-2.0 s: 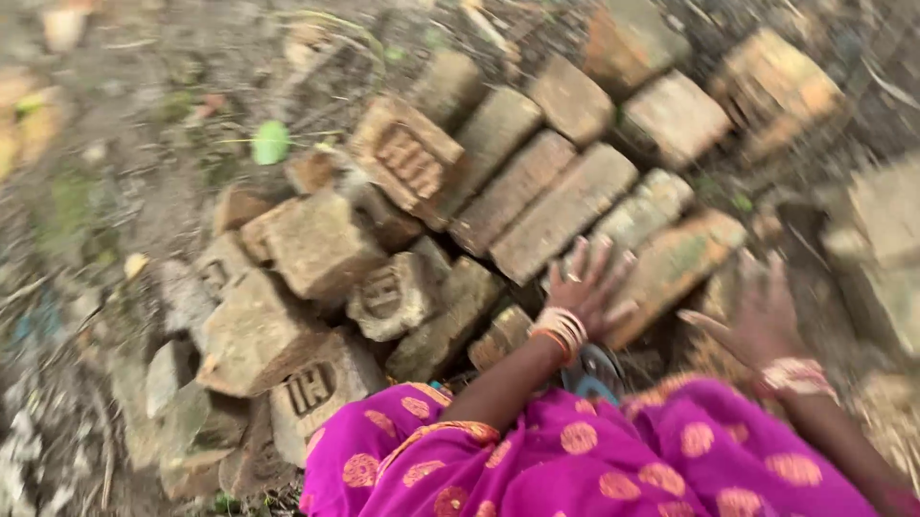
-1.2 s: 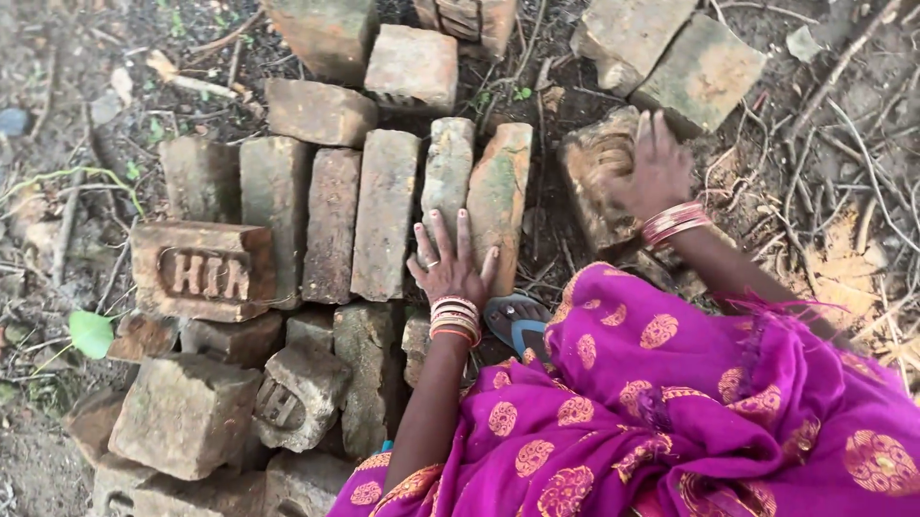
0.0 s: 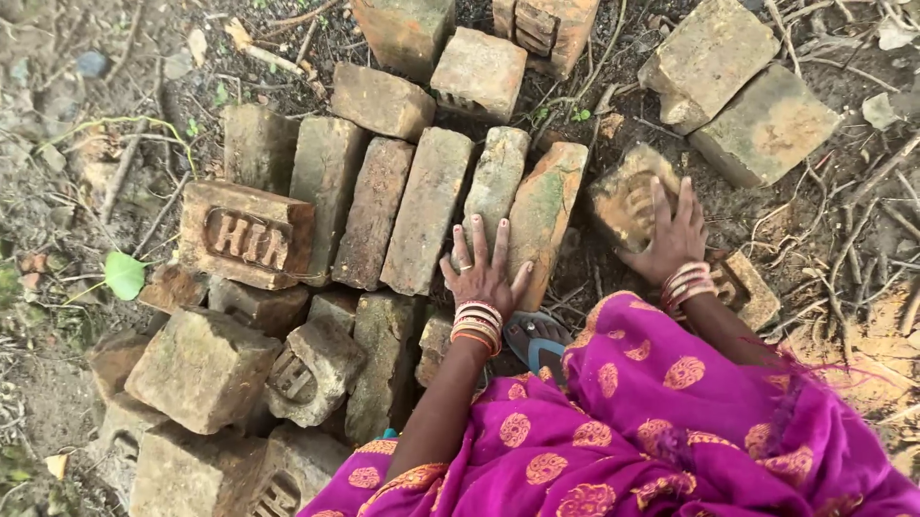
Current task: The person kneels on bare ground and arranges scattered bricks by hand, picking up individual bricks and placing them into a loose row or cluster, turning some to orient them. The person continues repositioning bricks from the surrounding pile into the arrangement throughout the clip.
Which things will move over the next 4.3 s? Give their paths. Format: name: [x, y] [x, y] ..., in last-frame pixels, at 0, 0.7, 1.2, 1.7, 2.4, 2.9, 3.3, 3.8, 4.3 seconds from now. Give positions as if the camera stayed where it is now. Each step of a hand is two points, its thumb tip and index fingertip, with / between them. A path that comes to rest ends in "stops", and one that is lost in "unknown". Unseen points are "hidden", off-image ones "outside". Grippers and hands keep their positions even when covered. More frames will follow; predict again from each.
chipped tan broken brick with stamped letters: [635, 197] [654, 171] stops
tan half brick stamped D: [740, 290] [736, 300] [724, 287] [767, 240] [781, 223] [753, 237] [767, 220] stops
orange half brick with dark stamp: [545, 29] [545, 29] [545, 29] [545, 29] [545, 29] [545, 29] [545, 29] [520, 18] [541, 21]
left hand: [530, 266]/[502, 220] [531, 263]/[503, 217] [532, 261]/[502, 214] [530, 260]/[500, 214] [539, 260]/[511, 216] [543, 265]/[514, 221] [539, 254]/[510, 212] [545, 271]/[520, 225] [542, 274]/[517, 228]
right hand: [616, 247]/[664, 175] [643, 349]/[643, 306] [676, 321]/[716, 233] [725, 269]/[794, 174] [750, 256]/[824, 178] [726, 265]/[772, 189] [680, 146]/[707, 81] [534, 47]/outside [575, 18]/outside

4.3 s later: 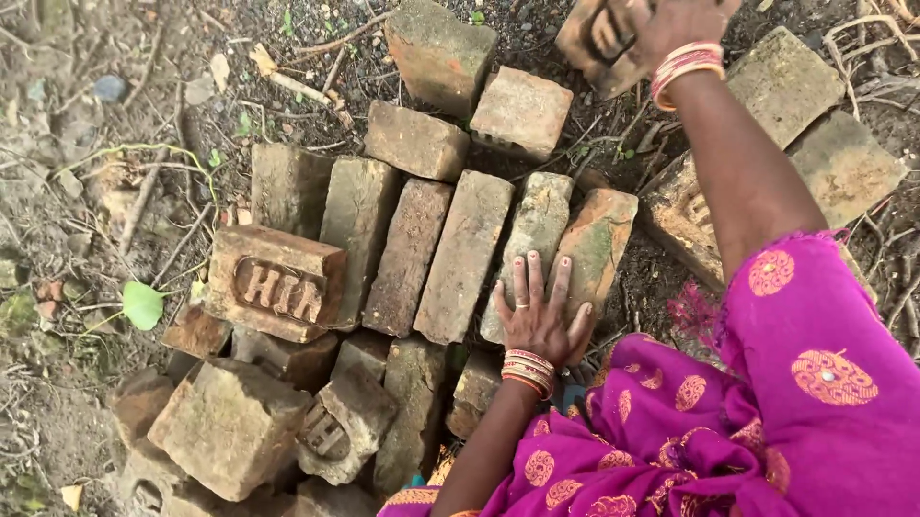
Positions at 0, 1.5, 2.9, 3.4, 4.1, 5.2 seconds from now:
orange half brick with dark stamp: [611, 39] outside stops
long orange brick stamped HIND: [592, 261] [592, 261] [620, 252] [617, 256] [598, 235] [586, 255]
left hand: [588, 307]/[564, 257] [590, 289]/[567, 240] [538, 336]/[529, 289] [579, 304]/[556, 259] [590, 300]/[561, 239] [609, 303]/[566, 240]
right hand: [634, 34]/outside [602, 107]/[608, 71] [579, 212]/[605, 146] [577, 223]/[606, 153] [602, 266]/[584, 173] [624, 239]/[564, 220]

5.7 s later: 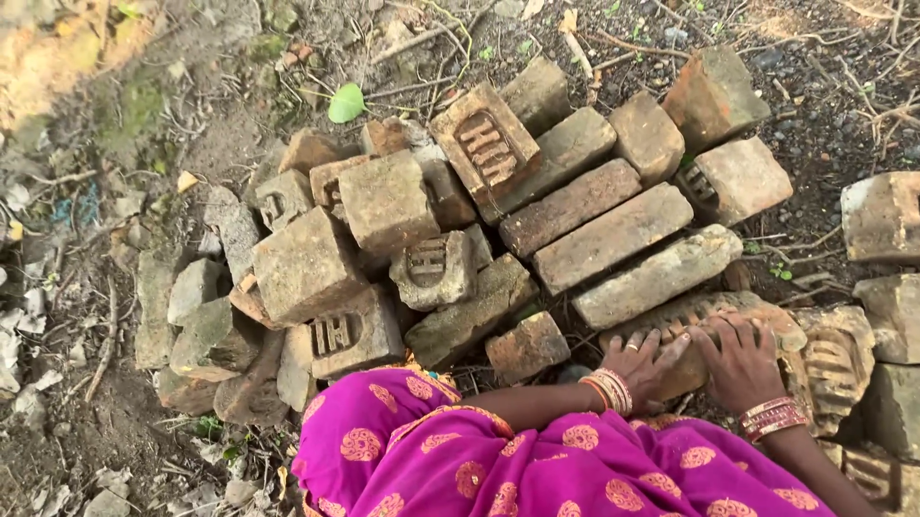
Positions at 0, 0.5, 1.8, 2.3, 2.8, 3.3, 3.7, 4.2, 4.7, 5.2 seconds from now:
long orange brick stamped HIND: [700, 340] [703, 350] [716, 365] [687, 364] [688, 365] [675, 371] [673, 385] [662, 376] stops
left hand: [662, 413]/[686, 336] [674, 415]/[673, 327] [664, 420]/[680, 350] [665, 431]/[681, 371] [658, 477]/[671, 404] [624, 397]/[602, 350] [634, 423]/[601, 383] [637, 440]/[621, 435] [627, 419]/[623, 410] [628, 428]/[608, 389]
right hand: [711, 369]/[695, 326] [693, 391]/[702, 311] [707, 348]/[769, 372] [679, 346]/[747, 385] [682, 368]/[751, 370] [653, 395]/[715, 397] [678, 412]/[721, 400] [677, 391]/[703, 369] [610, 362]/[630, 333] [611, 356]/[637, 322]

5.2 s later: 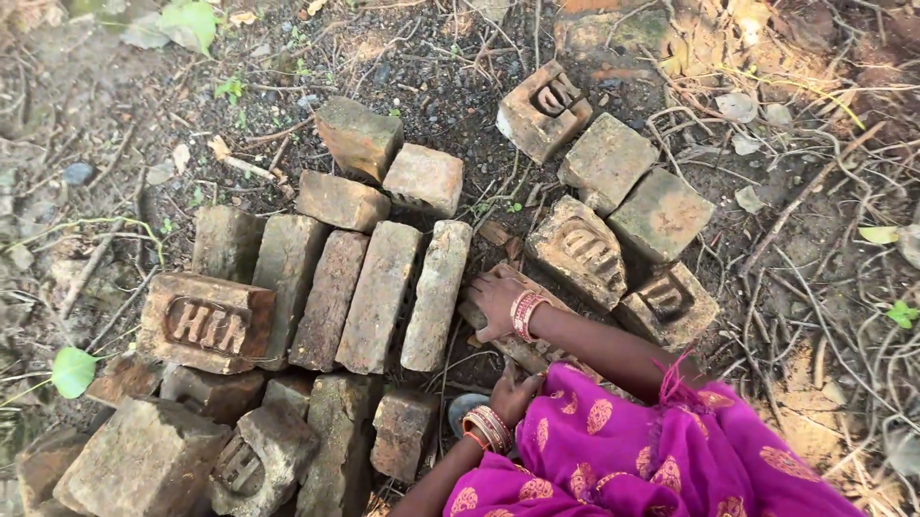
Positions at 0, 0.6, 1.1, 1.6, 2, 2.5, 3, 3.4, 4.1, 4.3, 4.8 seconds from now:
long orange brick stamped HIND: [520, 319] [544, 304] [566, 333] stops
long pale mossy brick: [436, 294] [436, 294] [436, 294] [453, 282] [458, 287] [490, 269] [552, 276] [559, 301] [558, 320] [561, 318] [648, 288]
left hand: [540, 376]/[509, 354] [554, 361]/[525, 322] [473, 346]/[433, 307] [491, 344]/[441, 301] [487, 353]/[441, 306] [493, 349]/[477, 282] [538, 349]/[548, 312] [518, 347]/[473, 306] [484, 347]/[468, 343] [489, 348]/[485, 350] [573, 297]/[550, 288]
right hand: [482, 339]/[476, 293] [499, 314]/[500, 265] [496, 297]/[507, 244] [494, 305]/[445, 267] [481, 302]/[449, 289] [506, 317]/[493, 274] [562, 343]/[549, 289] [569, 358]/[567, 297] [615, 322]/[631, 293] [607, 301]/[631, 283] [719, 289]/[712, 283]

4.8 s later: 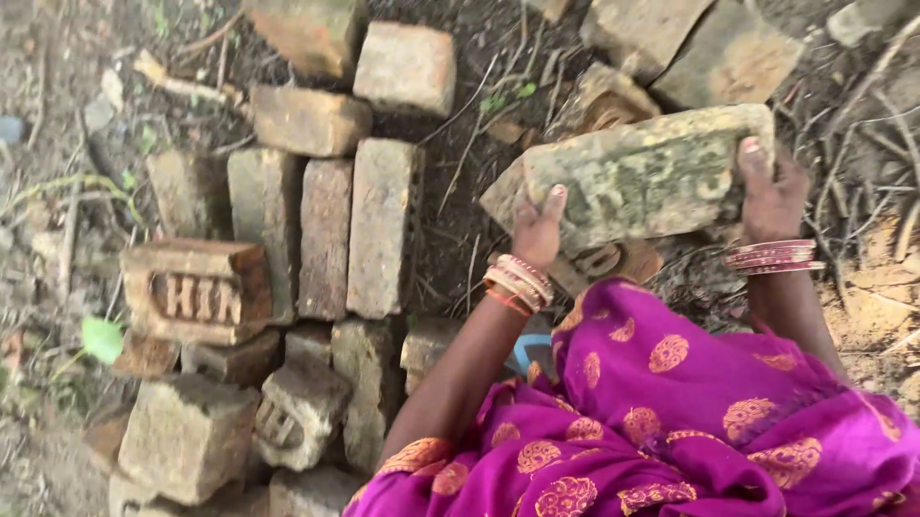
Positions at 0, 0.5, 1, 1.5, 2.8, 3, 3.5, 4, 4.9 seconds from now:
long pale mossy brick: [647, 175] [674, 153] [657, 141] stops
pale half brick stamped HI: [405, 69] [405, 69] [405, 69] [396, 38] outside outside [716, 13] stops
long tan brick with orange stains: [384, 227] [384, 227] [384, 227] [384, 227] [384, 227] [384, 227] [372, 206] [428, 212] [446, 226]
left hand: [560, 191]/[536, 178] [613, 197]/[565, 173] [421, 189]/[362, 164] [409, 210]/[354, 185] [403, 219]/[348, 195] [401, 217]/[345, 197] [404, 227]/[349, 206] [451, 245]/[405, 228] [410, 264]/[387, 275]
right hand: [750, 151]/[743, 141] [773, 118]/[804, 96] [550, 109]/[558, 49] [403, 76]/outside outside outside [411, 228]/[346, 182] [431, 190]/[426, 150] [422, 186]/[438, 136]

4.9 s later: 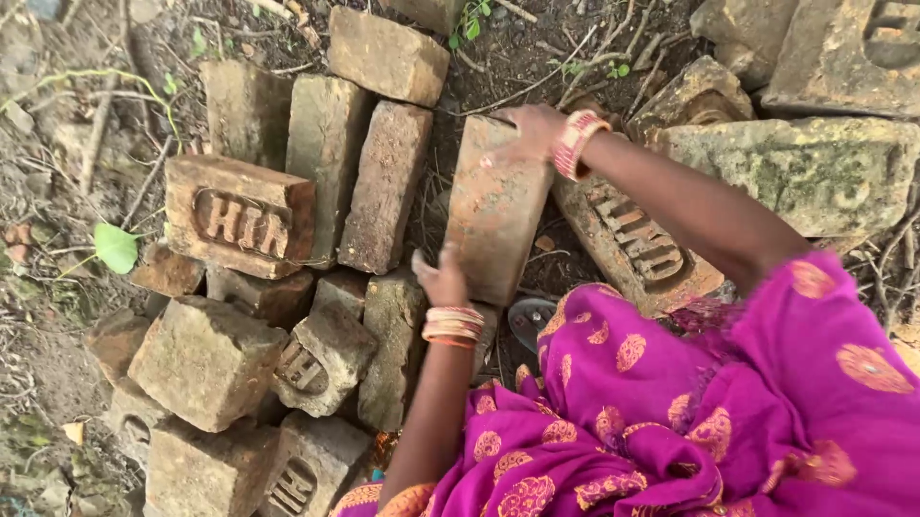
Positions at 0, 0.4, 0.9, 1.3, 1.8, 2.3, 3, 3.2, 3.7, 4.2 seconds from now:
long tan brick with orange stains: [496, 210] [507, 223] [529, 116] [571, 31] [568, 57] [589, 66] [587, 56] [585, 61] [589, 63] [585, 76]
left hand: [448, 243]/[415, 250] [494, 242]/[454, 211] [509, 157]/[461, 99] [586, 101]/[580, 26] [545, 139]/[476, 105] [551, 108]/[492, 54] [574, 150]/[509, 58] [572, 150]/[523, 48] [578, 143]/[528, 54] [545, 159]/[508, 83]
right hand: [487, 162]/[505, 112] [500, 202]/[492, 128] [535, 105]/[536, 3] outside [534, 15]/outside outside outside outside [573, 3]/outside outside

